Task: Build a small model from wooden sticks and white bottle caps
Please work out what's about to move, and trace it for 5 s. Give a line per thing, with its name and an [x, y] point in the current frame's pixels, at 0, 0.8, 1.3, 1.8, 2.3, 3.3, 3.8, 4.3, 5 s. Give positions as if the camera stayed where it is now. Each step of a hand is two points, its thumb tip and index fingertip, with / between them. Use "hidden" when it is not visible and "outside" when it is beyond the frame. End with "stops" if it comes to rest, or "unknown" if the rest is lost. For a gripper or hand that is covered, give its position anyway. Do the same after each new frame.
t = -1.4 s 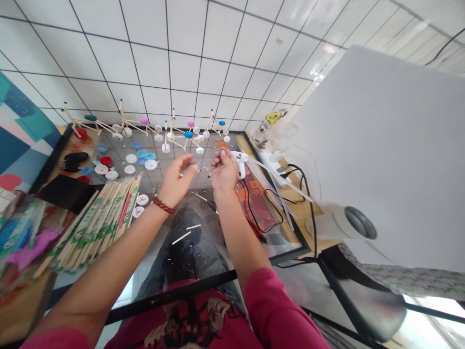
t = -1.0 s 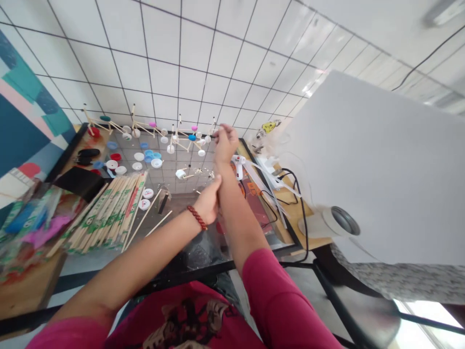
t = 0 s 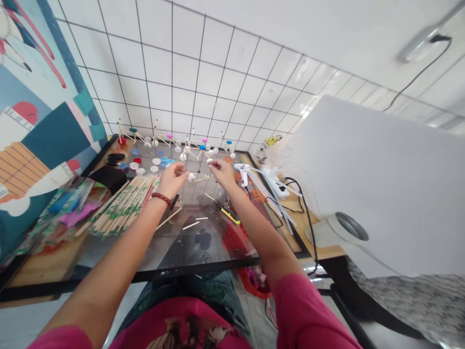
white bottle-cap wheel with two wooden sticks attached: [193, 177] [193, 177] [193, 177] [193, 177] [193, 177] [191, 175] [186, 188] [186, 193] [190, 199]
short wooden stick: [201, 218] [201, 218] [198, 209] [192, 208] [189, 208] [213, 181] [206, 192] [204, 196] [205, 198]
left hand: [190, 173]/[186, 168] [175, 218]/[172, 223] [187, 214]/[190, 213] [191, 202]/[189, 202] [192, 205]/[187, 204] [191, 179]/[190, 174] [190, 194]/[183, 185] [187, 199]/[183, 192] [193, 205]/[187, 196]
right hand: [208, 165]/[208, 164] [200, 209]/[196, 210] [201, 211]/[201, 214] [190, 207]/[192, 208] [187, 214]/[188, 210] [211, 184]/[211, 183] [203, 189]/[206, 187] [199, 193]/[202, 192] [201, 194]/[203, 192]

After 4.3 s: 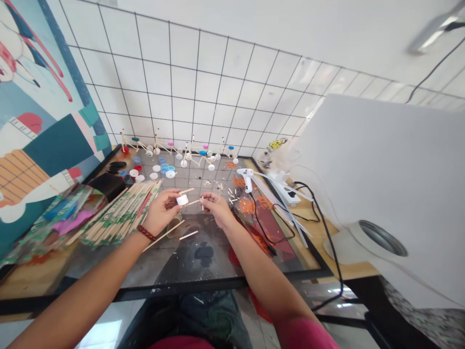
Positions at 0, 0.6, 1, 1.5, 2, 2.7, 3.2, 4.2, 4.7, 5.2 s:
white bottle-cap wheel with two wooden sticks attached: [183, 200] [187, 205] [187, 207] [187, 207] [188, 207] [188, 207] [188, 207] [183, 200] [179, 195] [172, 193]
short wooden stick: [202, 203] [204, 205] [202, 206] [201, 206] [202, 206] [202, 206] [201, 206] [202, 213] stops
left hand: [183, 206]/[180, 198] [190, 212]/[184, 202] [189, 213]/[185, 203] [189, 214]/[185, 204] [190, 214]/[185, 204] [190, 214]/[186, 204] [191, 214]/[186, 204] [188, 207]/[180, 199] [181, 200]/[176, 194] [173, 194]/[167, 192]
right hand: [197, 200]/[201, 198] [199, 200]/[202, 199] [198, 203]/[201, 199] [199, 204]/[200, 199] [199, 203]/[201, 198] [197, 203]/[200, 199] [197, 204]/[200, 199] [199, 211]/[196, 205] [201, 203]/[199, 194] [214, 200]/[210, 194]

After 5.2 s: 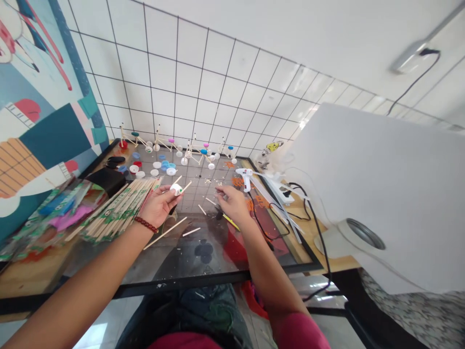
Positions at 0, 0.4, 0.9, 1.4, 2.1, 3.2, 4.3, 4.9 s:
white bottle-cap wheel with two wooden sticks attached: [177, 189] [182, 194] [176, 188] [174, 187] [175, 188] [175, 186] [182, 193] [186, 198]
short wooden stick: [202, 209] [202, 209] [202, 203] hidden hidden [195, 224] [208, 192] [202, 203]
left hand: [177, 190]/[171, 188] [185, 197]/[177, 190] [176, 187]/[171, 181] [173, 186]/[169, 182] [174, 186]/[167, 183] [175, 188]/[170, 184] [188, 199]/[181, 191] [187, 199]/[184, 194]
right hand: [217, 197]/[212, 191] [211, 210]/[208, 210] [205, 208]/[198, 203] [204, 222]/[193, 221] [198, 208]/[185, 210] [209, 199]/[201, 197] [211, 192]/[209, 195] [214, 204]/[204, 199]

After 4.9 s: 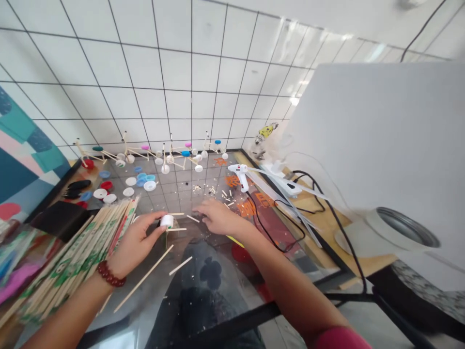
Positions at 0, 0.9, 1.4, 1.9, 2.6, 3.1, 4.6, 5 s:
short wooden stick: [193, 218] [190, 224] [191, 227] stops
left hand: [168, 225]/[166, 216] [165, 230]/[169, 222] stops
right hand: [207, 219]/[193, 214] [200, 230]/[185, 217] [195, 233]/[183, 220] [190, 233]/[186, 223] [191, 235]/[185, 219] [190, 232]/[185, 220] stops

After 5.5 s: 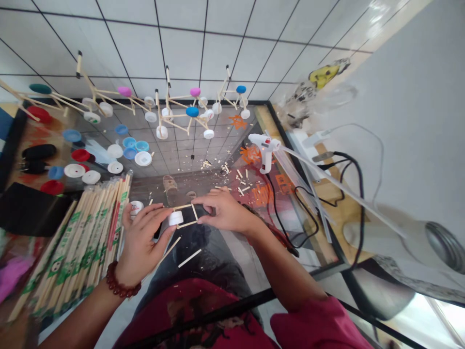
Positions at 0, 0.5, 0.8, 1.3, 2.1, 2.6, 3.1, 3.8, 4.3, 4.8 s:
left hand: [172, 225]/[175, 215] [171, 224]/[175, 214] [172, 224]/[176, 214] [172, 224]/[175, 215] [173, 224]/[174, 214] [172, 225]/[174, 215] [172, 225]/[173, 214] [157, 228]/[164, 216] [159, 226]/[165, 212] [160, 226]/[165, 212]
right hand: [195, 222]/[191, 207] [197, 227]/[191, 204] [198, 226]/[191, 206] [196, 224]/[192, 208] [198, 225]/[190, 204] [199, 221]/[192, 208] [197, 220]/[190, 204] [246, 218]/[240, 213] [284, 240]/[282, 228] [263, 160]/[270, 150]

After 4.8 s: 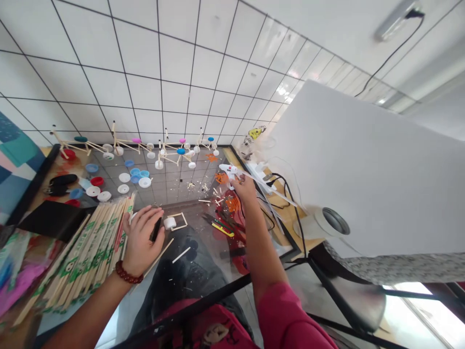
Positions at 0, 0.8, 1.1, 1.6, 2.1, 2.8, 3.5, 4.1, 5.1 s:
right hand: [230, 180]/[234, 174] [219, 216]/[219, 213] [237, 192]/[245, 187] [230, 192]/[234, 187] [208, 204]/[205, 205] [208, 201]/[207, 203] [192, 217]/[188, 217] [193, 221]/[184, 216] [191, 226]/[184, 217]

